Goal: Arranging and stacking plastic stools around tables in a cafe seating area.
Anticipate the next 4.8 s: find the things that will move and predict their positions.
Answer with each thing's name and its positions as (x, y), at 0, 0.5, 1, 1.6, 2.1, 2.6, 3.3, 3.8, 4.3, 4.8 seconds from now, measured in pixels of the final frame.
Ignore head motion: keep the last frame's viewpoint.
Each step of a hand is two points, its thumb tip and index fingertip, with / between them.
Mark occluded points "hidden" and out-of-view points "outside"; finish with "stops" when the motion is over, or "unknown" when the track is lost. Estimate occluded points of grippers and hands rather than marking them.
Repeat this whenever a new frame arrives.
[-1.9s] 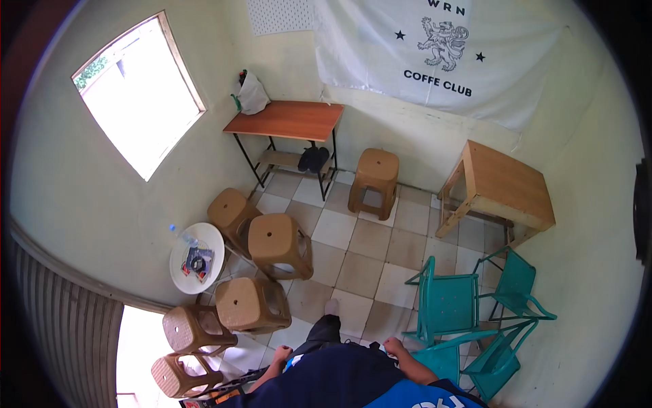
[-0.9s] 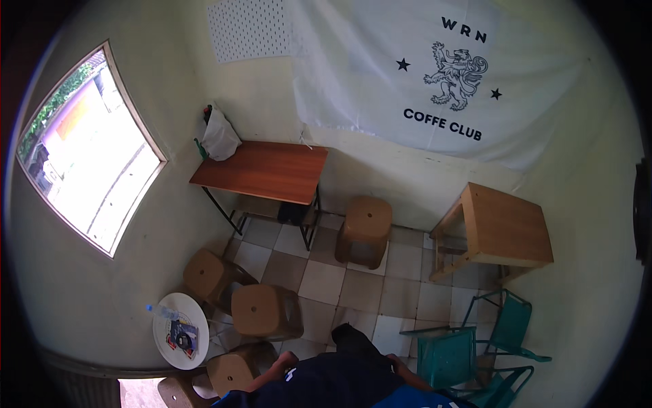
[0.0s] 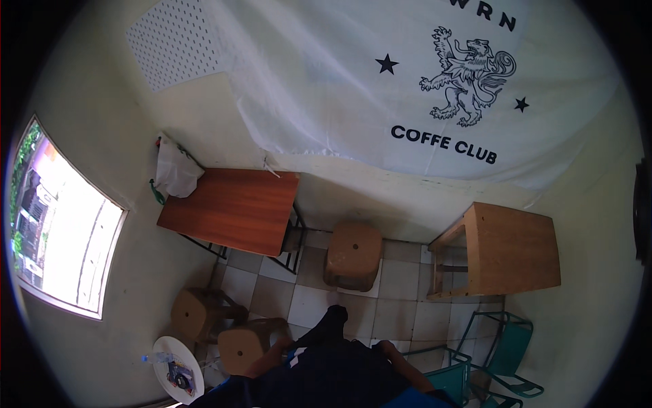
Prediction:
brown plastic stool with seat hole: (354, 250) (354, 250) (354, 250) (354, 250) (354, 253) (355, 256) (351, 256) (351, 246) (345, 243) (342, 268)
left hand: (292, 341)/(290, 339) (309, 301)/(310, 301) (326, 338)/(323, 336) (350, 303)/(351, 305) (320, 252)/(320, 257) (324, 245)/(327, 254) (318, 258)/(322, 260) (311, 264)/(319, 261) (302, 275)/(311, 271) (329, 318)/(329, 313)
right hand: (377, 351)/(378, 353) (389, 290)/(384, 289) (381, 272)/(378, 275) (400, 251)/(403, 252) (384, 245)/(383, 256) (383, 244)/(376, 253) (382, 242)/(374, 245) (381, 217)/(378, 227) (373, 200)/(363, 209) (346, 212)/(344, 226)

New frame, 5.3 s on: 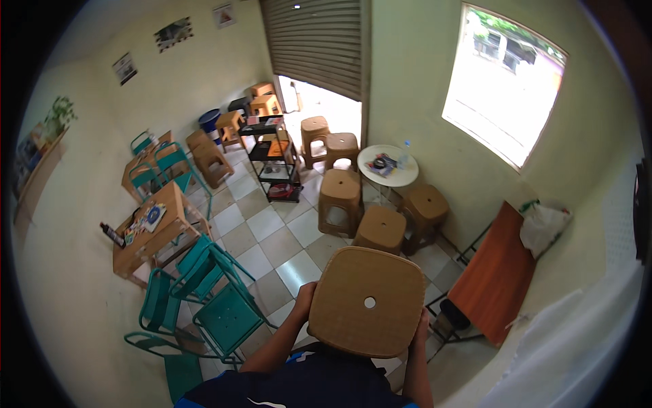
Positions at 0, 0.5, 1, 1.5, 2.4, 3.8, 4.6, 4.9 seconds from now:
brown plastic stool with seat hole: (368, 302) (328, 264) (297, 241) (272, 204) (219, 175) (199, 139) (205, 116) (210, 108)
left hand: (320, 285)/(325, 287) (278, 264)/(284, 264) (253, 248)/(258, 248) (234, 218)/(240, 218) (191, 190)/(196, 189) (177, 150)/(181, 150) (187, 122)/(190, 122) (192, 110)/(196, 110)
right hand: (426, 306)/(413, 309) (380, 251)/(370, 253) (340, 216)/(331, 222) (306, 170)/(301, 178) (242, 145)/(239, 151) (216, 118)/(213, 123) (222, 100)/(220, 104) (227, 96)/(225, 99)

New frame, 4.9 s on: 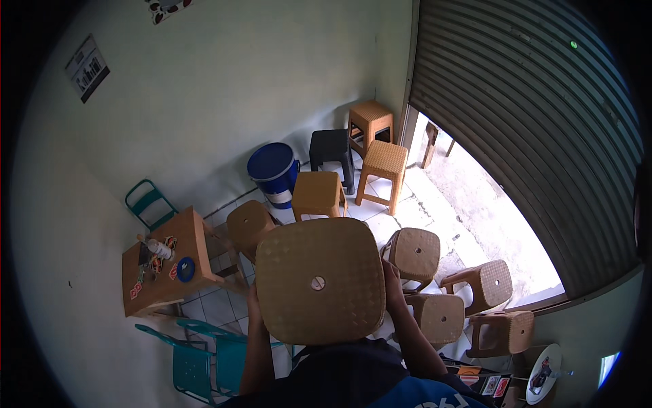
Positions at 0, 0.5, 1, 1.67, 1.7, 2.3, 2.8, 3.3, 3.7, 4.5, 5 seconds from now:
brown plastic stool with seat hole: (319, 283) (337, 219) (329, 181) (339, 133) (341, 131) (349, 116) (343, 110) (333, 97) (329, 102) (327, 132) (328, 136)
left hand: (258, 284)/(269, 280) (283, 219)/(293, 218) (278, 188)/(288, 187) (295, 139)/(303, 139) (297, 136)/(306, 136) (313, 114)/(320, 116) (309, 117)/(315, 118) (302, 101)/(308, 102) (302, 96)/(311, 97) (307, 122)/(311, 129) (308, 127)/(310, 135)
right hand: (384, 261)/(372, 261) (396, 208)/(385, 214) (381, 165)/(372, 171) (382, 121)/(375, 127) (384, 119)/(377, 126) (385, 110)/(380, 115) (375, 97)/(371, 103) (365, 86)/(359, 92) (358, 98)/(353, 103) (352, 131)/(350, 135) (352, 132)/(350, 138)

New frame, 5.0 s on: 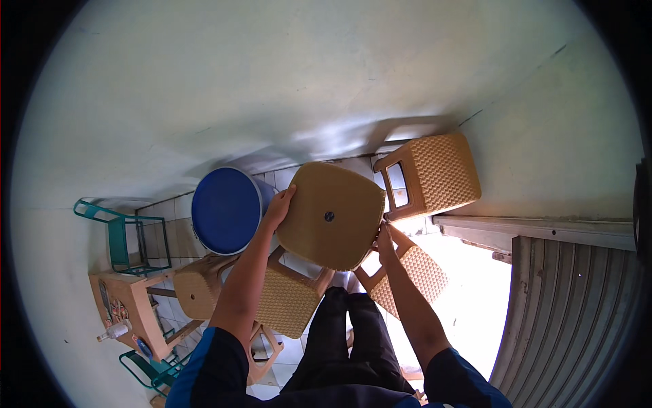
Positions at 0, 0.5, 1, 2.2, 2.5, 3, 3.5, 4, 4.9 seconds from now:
brown plastic stool with seat hole: (329, 216) (320, 205) (314, 208) (250, 399) outside outside (281, 405) (290, 372) (292, 362)
left hand: (291, 187)/(296, 195) (271, 172)/(276, 184) (250, 173)/(266, 184) (207, 406)/(219, 387) outside outside outside/(287, 407) (289, 385)/(293, 381) (296, 372)/(300, 369)
right hand: (382, 221)/(372, 224) (384, 209)/(378, 212) (397, 199)/(385, 208) (297, 349)/(296, 338) (253, 407)/(259, 395) outside/(253, 407) (274, 366)/(277, 362) (293, 343)/(295, 336) (303, 340)/(292, 331)

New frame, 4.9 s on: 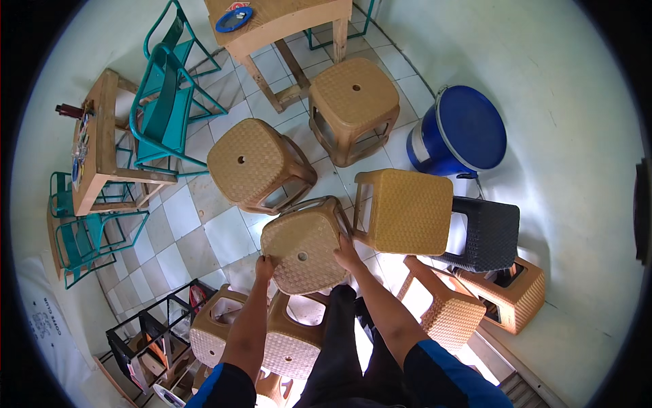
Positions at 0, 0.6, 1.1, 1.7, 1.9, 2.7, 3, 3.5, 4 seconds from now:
orange-tan woven plastic stool: (446, 314) (446, 314) (446, 314) (446, 314) (446, 314) (445, 322) (467, 345) (527, 381) (574, 371)
left hand: (267, 255)/(269, 257) (291, 295)/(288, 297) (336, 303)/(335, 304) (418, 298)/(415, 292) (447, 291)/(441, 283) (459, 290)/(445, 288) (474, 307)/(459, 304) (542, 352)/(533, 346) (598, 345)/(584, 337)
right hand: (336, 250)/(339, 232) (399, 345)/(400, 342) (412, 362)/(409, 361) (418, 348)/(412, 346) (418, 346)/(407, 344) (436, 353)/(425, 342) (460, 378)/(449, 367) (514, 402)/(509, 394) (571, 389)/(562, 382)

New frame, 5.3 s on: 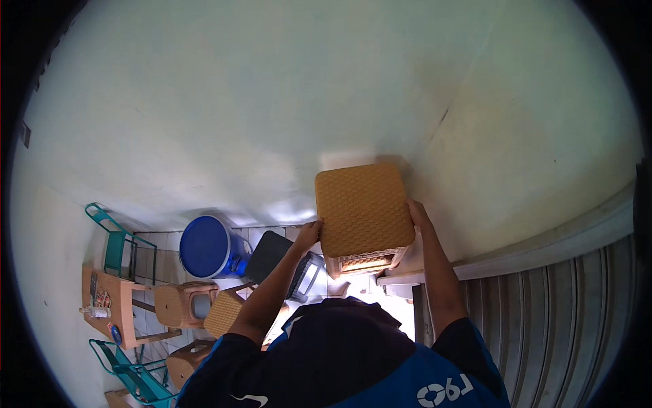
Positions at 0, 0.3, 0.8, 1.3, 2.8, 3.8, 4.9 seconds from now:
orange-tan woven plastic stool: (364, 212) (363, 216) (362, 222) (365, 232) (354, 230) stops
left hand: (320, 218)/(327, 226) (324, 226)/(330, 232) (329, 236)/(334, 237) (341, 248)/(339, 244) (281, 324)/(280, 323) (251, 274)/(248, 271) (254, 272)/(252, 273)
right hand: (405, 197)/(399, 203) (401, 201)/(395, 206) (395, 214)/(396, 217) (392, 231)/(395, 229) (359, 276)/(362, 272) (312, 285)/(314, 290) (307, 268)/(313, 262)

